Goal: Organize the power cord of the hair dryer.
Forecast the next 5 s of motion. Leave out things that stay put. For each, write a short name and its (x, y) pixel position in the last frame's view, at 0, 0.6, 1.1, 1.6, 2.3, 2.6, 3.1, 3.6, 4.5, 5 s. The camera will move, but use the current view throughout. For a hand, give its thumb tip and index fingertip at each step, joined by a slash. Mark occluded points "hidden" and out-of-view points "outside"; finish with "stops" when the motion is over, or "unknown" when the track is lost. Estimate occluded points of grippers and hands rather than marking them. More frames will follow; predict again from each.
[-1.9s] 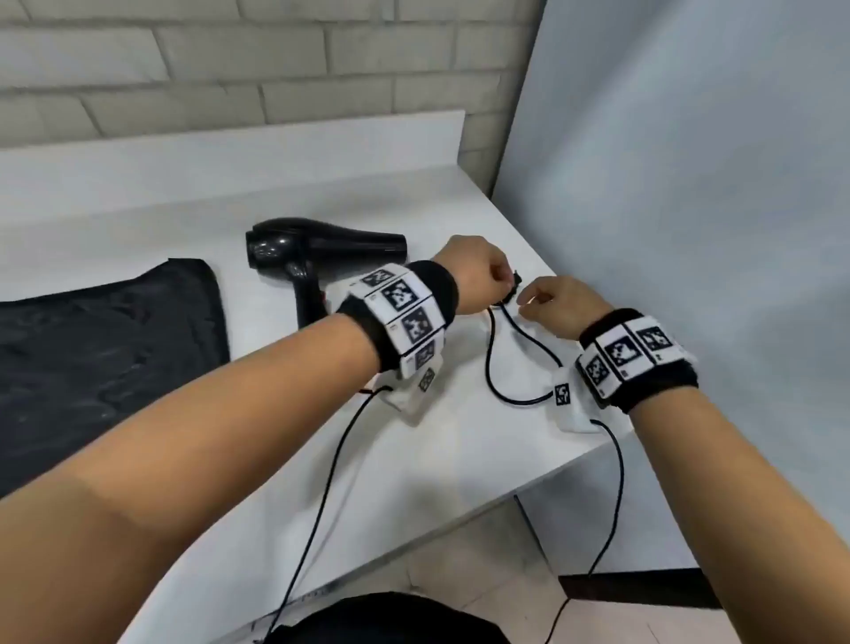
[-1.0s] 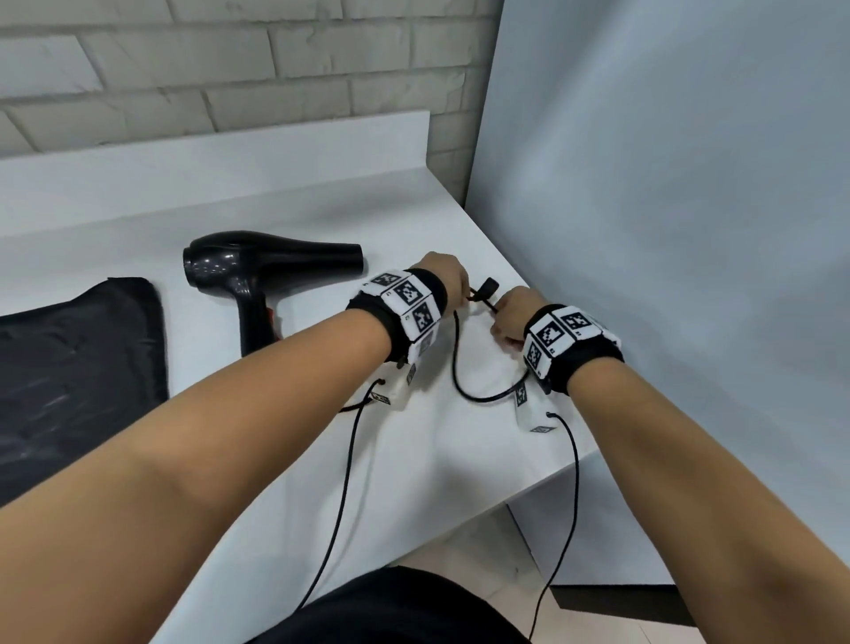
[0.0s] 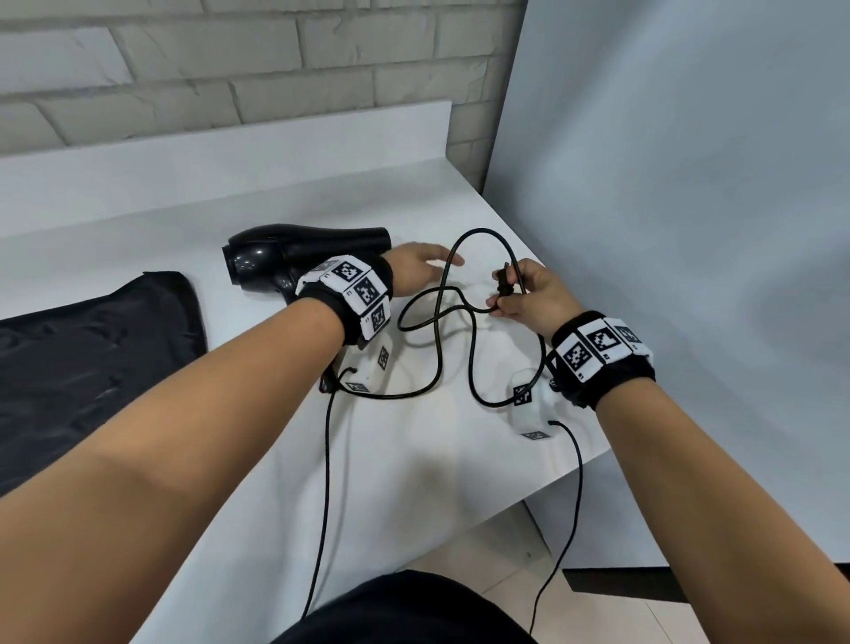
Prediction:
black power cord with plug: (458, 308) (465, 315) (473, 300) (469, 298) (472, 303) (488, 301) (474, 301) (480, 311) (503, 292) (499, 298)
left hand: (441, 269)/(460, 264) (402, 243)/(403, 261) (400, 205)/(421, 202) (379, 252)/(409, 234) (428, 237)/(455, 219) (444, 261)/(467, 233) (424, 276)/(428, 288) (477, 282)/(480, 313) (468, 332)/(473, 307) (335, 327)/(369, 305)
right hand: (501, 307)/(508, 287) (547, 310)/(539, 315) (473, 378)/(478, 353) (544, 369)/(516, 370) (479, 321)/(479, 271) (535, 386)/(539, 343) (551, 339)/(563, 325) (513, 259)/(490, 295) (539, 297)/(579, 266) (400, 346)/(389, 332)

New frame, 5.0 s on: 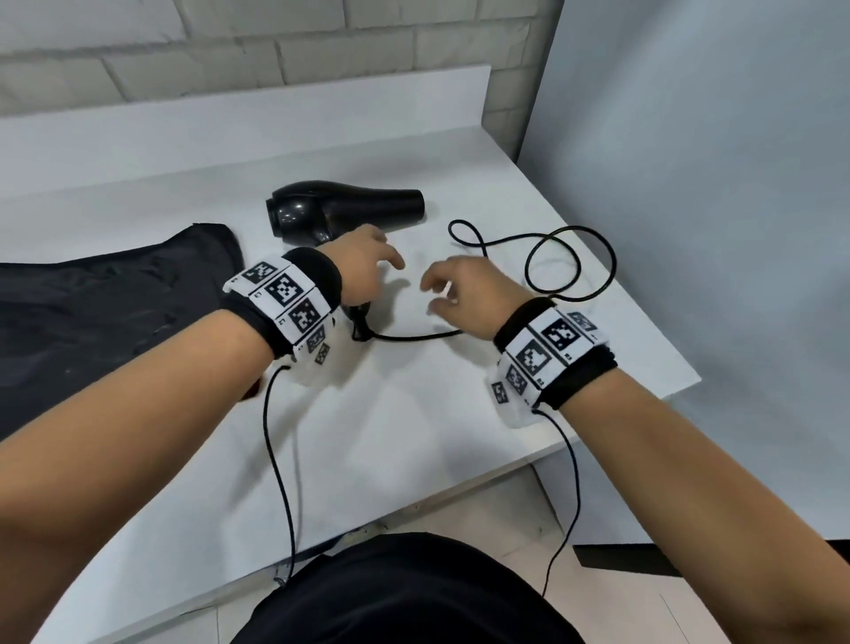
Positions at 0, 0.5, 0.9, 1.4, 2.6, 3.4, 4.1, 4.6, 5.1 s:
black hair dryer: (332, 211) (332, 211) (332, 210) (344, 169) (387, 248) (378, 199) (390, 219) (399, 214) (383, 204)
black power cord with plug: (531, 255) (525, 259) (527, 261) (538, 233) (526, 135) (522, 20) (476, 22) (425, 91) (426, 127)
left hand: (370, 279)/(402, 261) (330, 292)/(377, 273) (339, 277)/(363, 271) (360, 214)/(387, 209) (418, 65)/(410, 87) outside outside outside outside
right hand: (431, 297)/(421, 285) (426, 351)/(408, 334) (442, 342)/(416, 336) (445, 223)/(442, 213) (437, 267)/(401, 218) (473, 141)/(468, 76) (467, 52)/(458, 100) (430, 124)/(430, 118) (433, 151)/(426, 164)

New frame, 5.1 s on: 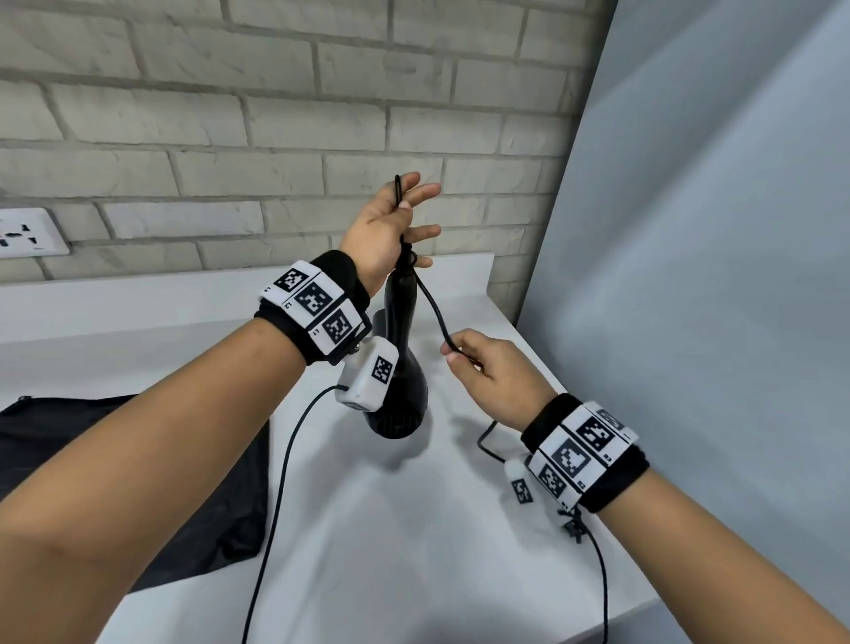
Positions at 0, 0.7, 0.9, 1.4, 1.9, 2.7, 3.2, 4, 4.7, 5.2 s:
black hair dryer: (402, 380) (387, 377) (389, 372) (392, 375) (398, 386) (370, 389) (394, 393) (400, 400) (414, 403) (407, 409)
black power cord with plug: (442, 325) (483, 320) (427, 227) (426, 247) (428, 246) (408, 232) (430, 246) (434, 243) (436, 224) (426, 224)
left hand: (406, 204)/(415, 176) (415, 198)/(440, 185) (402, 170)/(445, 216) (405, 210)/(433, 233) (404, 210)/(441, 207) (398, 197)/(426, 206) (419, 190)/(436, 241) (419, 192)/(459, 227) (411, 185)/(460, 195) (401, 181)/(450, 187)
right hand: (447, 348)/(440, 353) (426, 190)/(417, 175) (424, 189)/(420, 172) (450, 219)/(421, 226) (436, 285)/(433, 251) (421, 236)/(405, 236) (438, 202)/(424, 221) (462, 221)/(447, 235) (443, 271)/(437, 271) (448, 276)/(441, 284)

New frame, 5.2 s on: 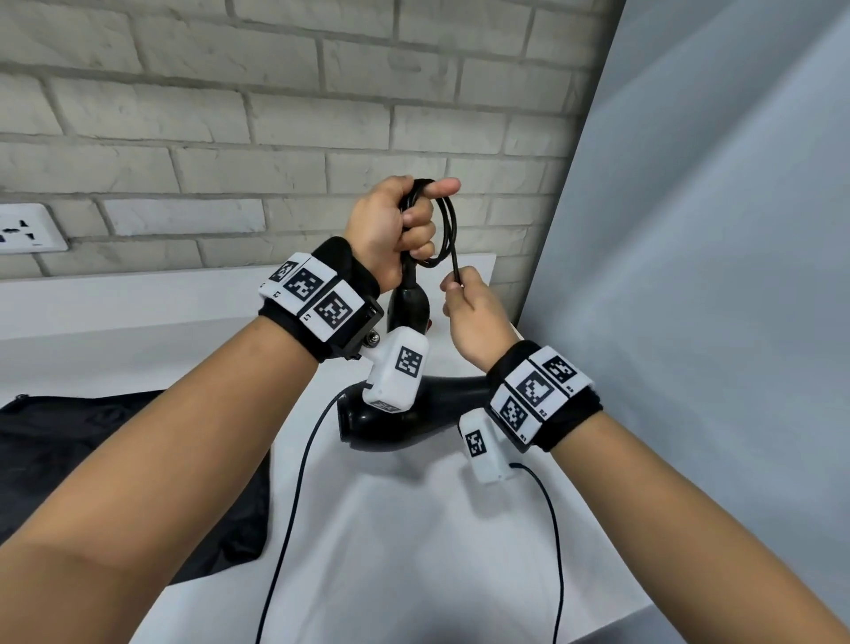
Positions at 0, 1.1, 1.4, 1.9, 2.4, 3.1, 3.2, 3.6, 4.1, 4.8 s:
black hair dryer: (412, 413) (418, 399) (416, 407) (420, 411) (410, 417) (440, 389) (445, 392) (441, 424) (435, 423) (419, 390)
black power cord with plug: (433, 226) (434, 246) (470, 260) (467, 262) (464, 277) (485, 234) (487, 236) (500, 253) (493, 269) (451, 232)
left hand: (408, 183)/(458, 189) (450, 204)/(463, 227) (444, 183)/(470, 254) (465, 206)/(472, 256) (468, 212)/(451, 247) (488, 260)/(491, 268) (480, 253)/(485, 258) (465, 228)/(482, 255) (467, 244)/(483, 259) (421, 199)/(427, 225)
right hand: (454, 278)/(446, 287) (443, 208)/(428, 206) (455, 219)/(460, 217) (491, 210)/(469, 248) (464, 230)/(458, 256) (499, 188)/(510, 212) (502, 191)/(512, 218) (525, 226)/(502, 222) (514, 210)/(506, 249) (456, 315)/(455, 328)

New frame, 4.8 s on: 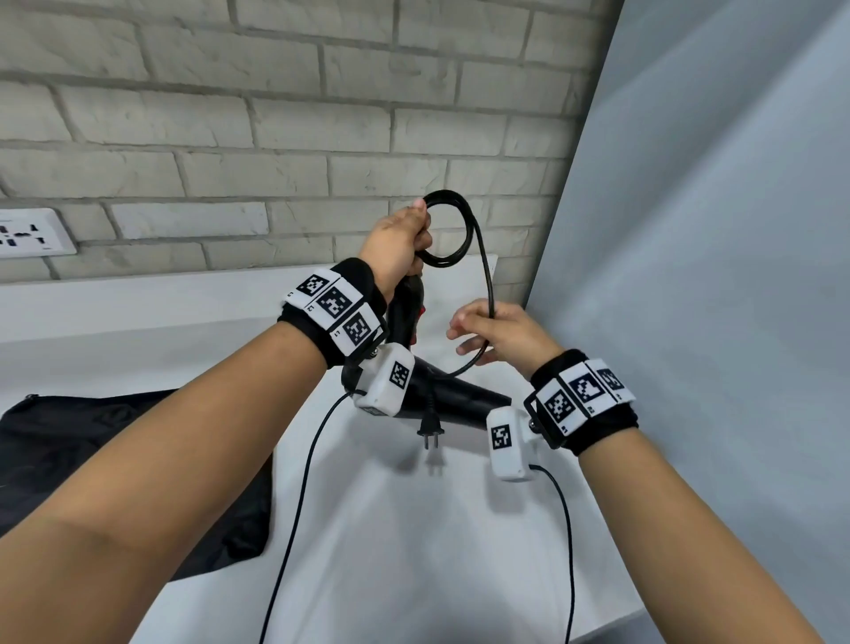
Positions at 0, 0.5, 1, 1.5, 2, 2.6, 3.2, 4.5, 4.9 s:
black hair dryer: (418, 388) (415, 385) (405, 382) (425, 423) (439, 422) (437, 411) (425, 411) (429, 421) (427, 423)
black power cord with plug: (449, 231) (424, 229) (412, 229) (473, 260) (483, 265) (476, 252) (473, 253) (474, 264) (474, 264)
left hand: (420, 199)/(425, 224) (383, 202)/(396, 228) (376, 207)/(388, 232) (433, 233)/(440, 262) (439, 230)/(450, 258) (429, 214)/(443, 245) (431, 219)/(442, 254) (444, 231)/(455, 262) (443, 229)/(452, 260)
right hand: (455, 313)/(454, 326) (456, 350)/(445, 353) (495, 354)/(477, 339) (479, 261)/(504, 246) (488, 283)/(471, 258) (467, 315)/(459, 281) (518, 330)/(486, 327) (475, 270)/(468, 223) (476, 292)/(485, 252)

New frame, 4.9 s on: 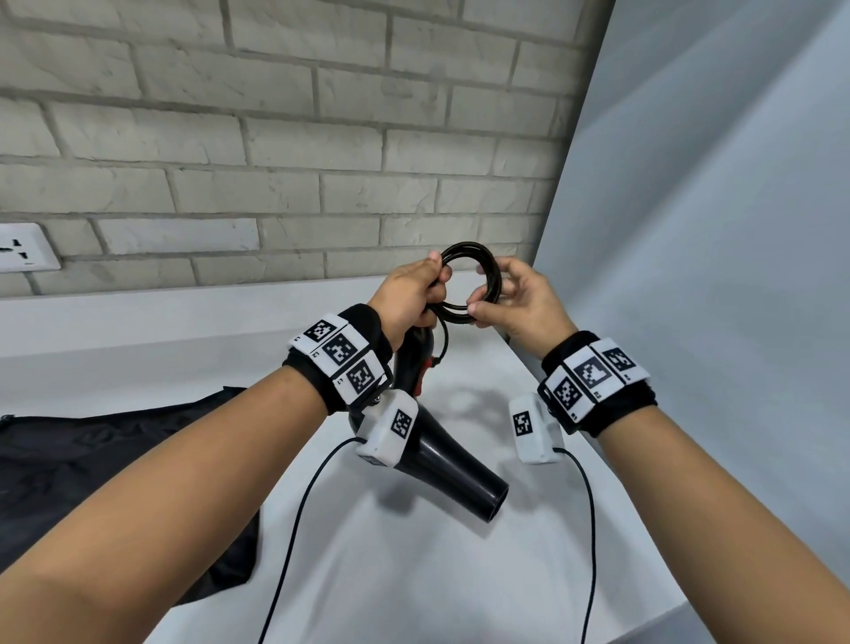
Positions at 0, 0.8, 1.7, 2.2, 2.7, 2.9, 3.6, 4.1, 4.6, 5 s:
black hair dryer: (420, 442) (423, 448) (391, 452) (402, 440) (403, 452) (390, 461) (393, 465) (398, 459) (409, 462) (414, 436)
black power cord with plug: (466, 283) (467, 287) (455, 311) (446, 285) (457, 303) (468, 316) (478, 318) (474, 311) (481, 305) (462, 287)
left hand: (436, 249)/(444, 279) (437, 247)/(444, 284) (434, 266)/(433, 300) (420, 243)/(441, 275) (437, 259)/(446, 293) (457, 273)/(461, 309) (475, 285)/(484, 305) (467, 288)/(470, 305) (475, 283)/(491, 290) (468, 266)/(465, 286)
right hand: (468, 310)/(477, 272) (465, 295)/(465, 278) (481, 291)/(456, 300) (458, 291)/(449, 298) (456, 287)/(440, 289) (463, 270)/(455, 253) (476, 246)/(463, 226) (466, 265)/(502, 261) (486, 242)/(509, 261) (444, 297)/(439, 280)

